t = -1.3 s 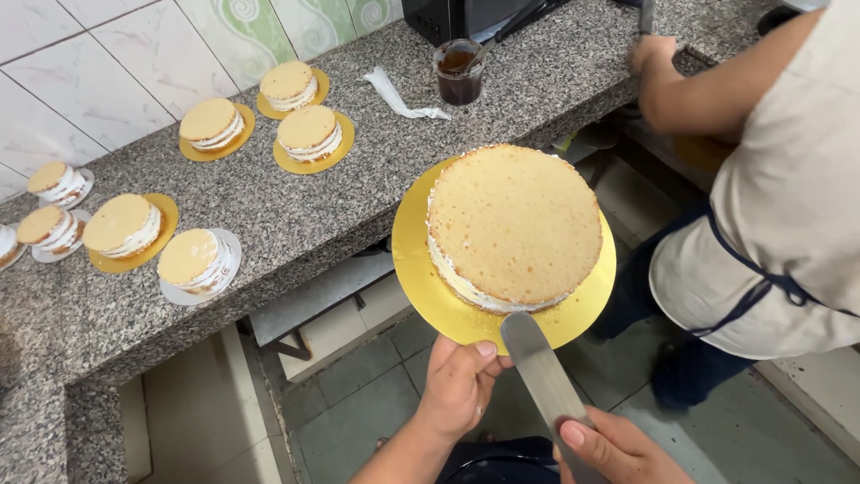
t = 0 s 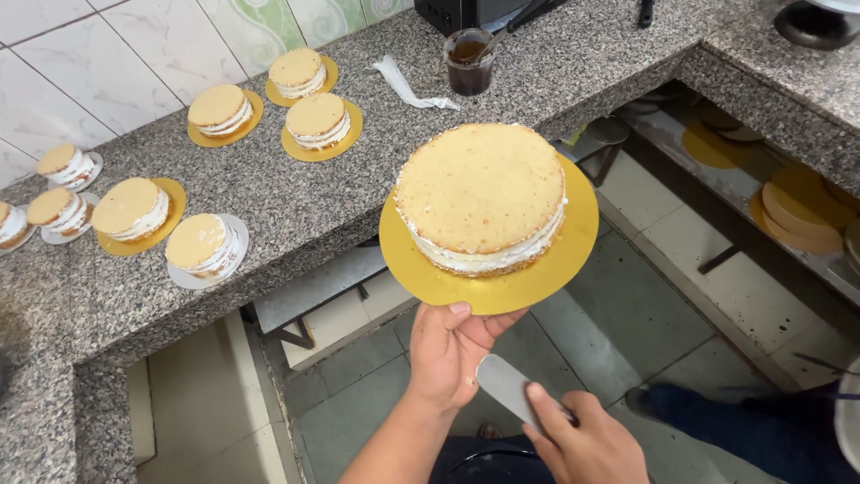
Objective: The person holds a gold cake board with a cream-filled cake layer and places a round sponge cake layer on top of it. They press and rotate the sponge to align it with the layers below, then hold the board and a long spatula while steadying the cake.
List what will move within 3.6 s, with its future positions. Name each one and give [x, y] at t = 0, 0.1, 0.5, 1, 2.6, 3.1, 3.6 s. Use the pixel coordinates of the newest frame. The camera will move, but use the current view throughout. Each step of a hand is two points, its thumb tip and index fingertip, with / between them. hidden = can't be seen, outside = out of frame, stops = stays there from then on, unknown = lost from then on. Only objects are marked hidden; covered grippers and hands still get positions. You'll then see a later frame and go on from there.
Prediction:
large layered sponge cake on gold board: [484, 215] [489, 215] [484, 216] [511, 226] [636, 280] [655, 304] [645, 334]
long metal spatula with black handle: [527, 401] [526, 402] [555, 408] [664, 352] [722, 359] [743, 352] [756, 305]
left hand: [462, 304]/[492, 264] [465, 304]/[494, 264] [461, 306]/[490, 264] [482, 322]/[509, 285] unknown
right hand: [531, 433]/[536, 388] [529, 434]/[528, 388] [553, 441]/[561, 387] [651, 337]/[628, 311] [743, 319]/[711, 287] [757, 312]/[724, 285] [733, 316]/[694, 291]

